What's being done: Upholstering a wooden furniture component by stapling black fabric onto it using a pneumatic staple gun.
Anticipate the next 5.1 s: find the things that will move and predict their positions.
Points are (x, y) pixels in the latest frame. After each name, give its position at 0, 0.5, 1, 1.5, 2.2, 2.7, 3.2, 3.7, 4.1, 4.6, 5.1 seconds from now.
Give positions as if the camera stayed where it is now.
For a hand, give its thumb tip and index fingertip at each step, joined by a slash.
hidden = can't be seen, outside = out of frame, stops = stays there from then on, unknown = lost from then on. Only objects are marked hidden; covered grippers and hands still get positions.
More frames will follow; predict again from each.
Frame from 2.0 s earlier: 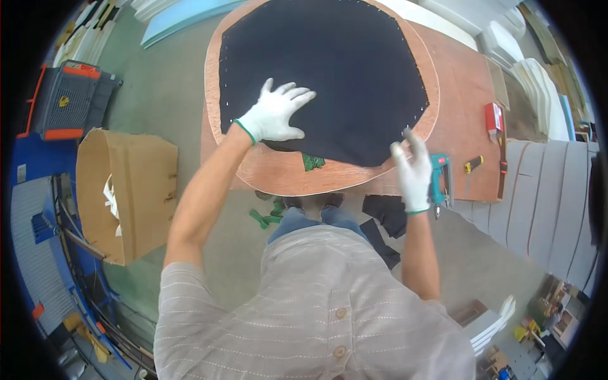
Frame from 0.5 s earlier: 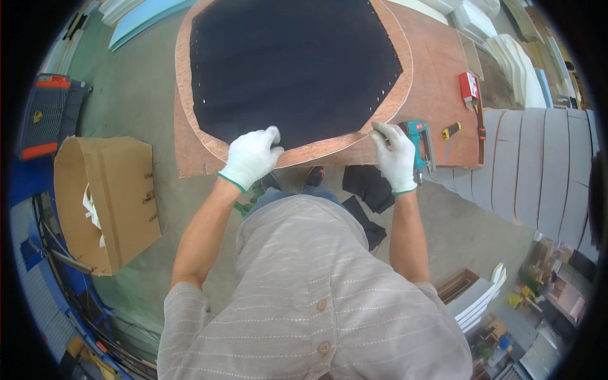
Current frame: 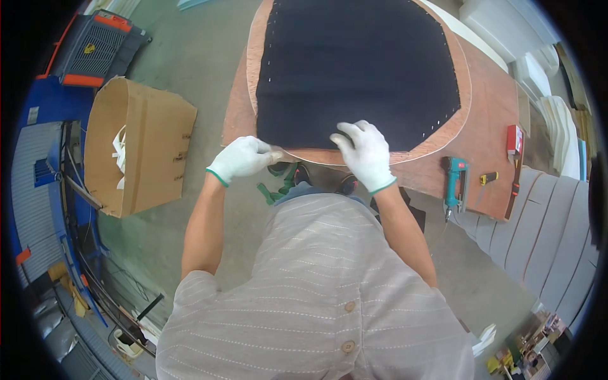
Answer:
oval wooden frame with black fabric cover: (355, 74) (346, 75) (335, 70) (336, 66) (339, 65) (333, 60) (338, 64) (342, 68) (342, 68) (343, 65) (359, 77)
left hand: (280, 154)/(272, 160) (211, 134)/(203, 121) (295, 133)/(311, 110) (293, 131)/(310, 106) (281, 128)/(281, 114) (294, 101)/(299, 111) (295, 111)/(302, 113) (300, 123)/(298, 121) (299, 121)/(292, 114) (308, 118)/(302, 125) (292, 120)/(295, 119)
right hand: (334, 138)/(342, 127) (303, 136)/(307, 136) (314, 136)/(317, 127) (315, 135)/(316, 132) (309, 130)/(308, 132) (309, 131)/(306, 130) (310, 138)/(305, 131) (302, 141)/(304, 130) (312, 142)/(312, 128) (314, 142)/(312, 137) (436, 193)/(457, 187)

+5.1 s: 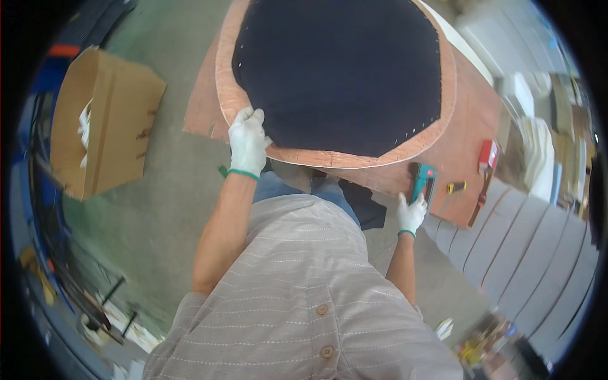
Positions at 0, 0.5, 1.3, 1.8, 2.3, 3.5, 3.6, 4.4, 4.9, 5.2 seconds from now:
teal pneumatic staple gun: (422, 182) (436, 194) (257, 81) (261, 78) (270, 98) (431, 181) (427, 182) stops
oval wooden frame with black fabric cover: (338, 72) (337, 69) (327, 60) (323, 61) (324, 59) (341, 78) (344, 76) (330, 69) (333, 66) (337, 67)
left hand: (260, 110)/(263, 109) (260, 116)/(254, 116) (267, 111)/(261, 115) (269, 111)/(264, 115) (271, 110)/(262, 117) (266, 130)/(250, 120) (264, 131)/(248, 119) (265, 130)/(259, 110) (272, 126)/(280, 120) (272, 124)/(279, 120)
right hand: (401, 196)/(423, 192) (432, 186)/(434, 182) (252, 82)/(273, 80) (257, 81)/(276, 80) (265, 104)/(284, 102) (423, 178)/(435, 178) (420, 181)/(435, 178) (284, 129)/(286, 125) (297, 140)/(298, 134) (371, 150)/(376, 135)

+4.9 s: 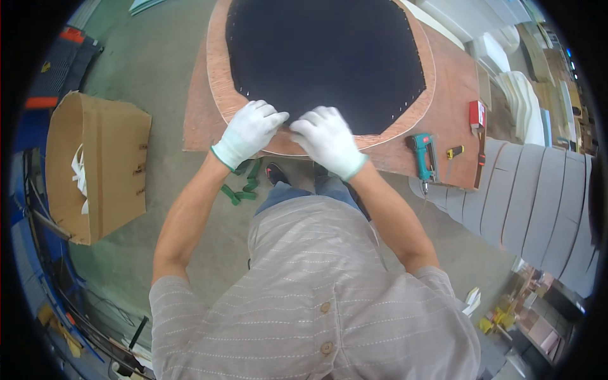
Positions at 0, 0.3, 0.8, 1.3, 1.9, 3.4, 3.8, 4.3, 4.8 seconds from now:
teal pneumatic staple gun: (423, 158) (423, 158) (423, 158) (423, 158) (423, 158) (423, 158) (418, 152) (431, 153) (423, 131)
oval wooden frame with black fabric cover: (323, 59) (327, 60) (331, 57) (333, 56) (342, 60) (344, 57) (354, 61) (352, 62) (346, 61)
left hand: (275, 125)/(283, 118) (276, 123)/(282, 117) (274, 132)/(280, 127) (290, 140)/(294, 121) (363, 129)/(369, 113) (359, 134)/(368, 120) (376, 130)/(378, 113) (371, 129)/(373, 123) (371, 146)/(375, 124)
right hand: (303, 133)/(304, 127) (373, 131)/(375, 116) (362, 132)/(358, 123) (363, 138)/(358, 130) (363, 155)/(358, 137) (390, 148)/(391, 138) (413, 161)/(425, 146) (424, 151)/(427, 148) (415, 137)/(414, 131)

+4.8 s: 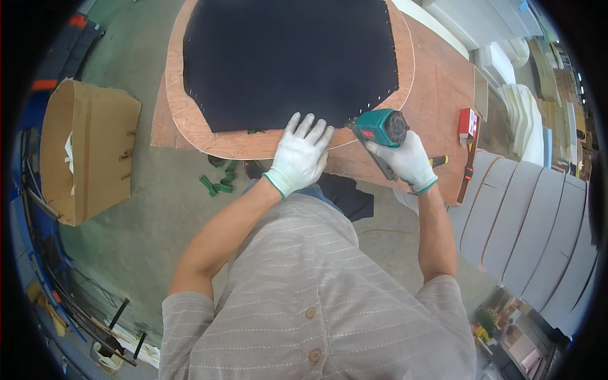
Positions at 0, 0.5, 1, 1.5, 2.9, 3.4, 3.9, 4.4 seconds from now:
teal pneumatic staple gun: (382, 137) (371, 133) (361, 132) (360, 130) (297, 125) (297, 124) (281, 125) (250, 120)
oval wooden frame with black fabric cover: (290, 59) (280, 62) (275, 60) (275, 60) (264, 63) (261, 61) (255, 63) (248, 67)
left hand: (323, 151)/(330, 127) (312, 153)/(322, 138) (283, 130)/(294, 114) (274, 133)/(275, 130) (236, 148)/(240, 133) (224, 142)/(228, 135) (221, 155)/(230, 137) (224, 162)/(228, 136)
right hand: (371, 144)/(374, 136) (361, 142)/(368, 135) (355, 140)/(360, 133) (351, 138)/(359, 133) (290, 138)/(299, 133) (289, 139)/(303, 130) (277, 140)/(288, 133) (247, 139)/(259, 129)

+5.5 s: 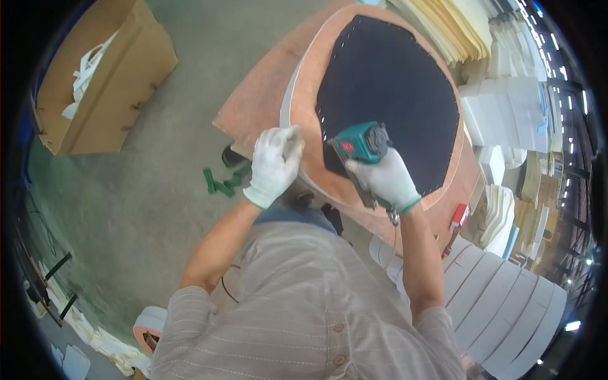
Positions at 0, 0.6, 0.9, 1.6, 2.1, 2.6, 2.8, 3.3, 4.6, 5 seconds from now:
teal pneumatic staple gun: (364, 157) (411, 97) (383, 49) (368, 56) (366, 73) (361, 91) (352, 98) (349, 116) (418, 249) (394, 262)
left hand: (299, 146)/(296, 131) (334, 63)/(319, 49) (336, 73)/(334, 57) (333, 104)/(329, 78) (329, 126)/(323, 97) (323, 143)/(317, 112) (323, 145)/(319, 114) (309, 167)/(313, 142) (324, 105)/(326, 77) (320, 106)/(323, 82)
right hand: (349, 162)/(353, 157) (395, 96)/(397, 102) (369, 47)/(377, 59) (354, 56)/(368, 68) (350, 74)/(363, 83) (345, 99)/(355, 102) (336, 100)/(348, 102) (337, 122)/(346, 120) (417, 235)/(416, 238) (397, 250)/(393, 256)

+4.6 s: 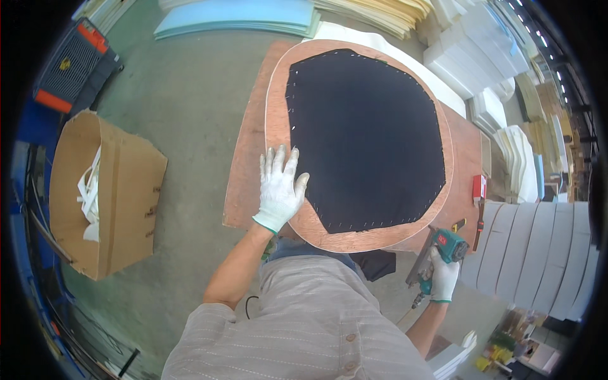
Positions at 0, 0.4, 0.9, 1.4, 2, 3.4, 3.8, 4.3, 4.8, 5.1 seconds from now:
teal pneumatic staple gun: (439, 259) (426, 272) (433, 253) (462, 137) (379, 55) (362, 54) (353, 54) (358, 50) (358, 56) (485, 167)
left hand: (305, 176)/(294, 150) (303, 175)/(296, 153) (291, 170)/(286, 151) (326, 58)/(315, 42) (343, 66)/(343, 55) (329, 73)/(324, 69) (326, 68)/(319, 75) (320, 73)/(316, 69) (318, 74)/(317, 72) (309, 69)/(309, 65)
right hand: (434, 247)/(434, 249) (425, 260)/(423, 267) (431, 245)/(429, 248) (453, 133)/(453, 135) (369, 54)/(377, 58) (349, 55)/(363, 60) (342, 57)/(354, 60) (345, 54)/(361, 60) (346, 58)/(358, 63) (473, 159)/(474, 161)

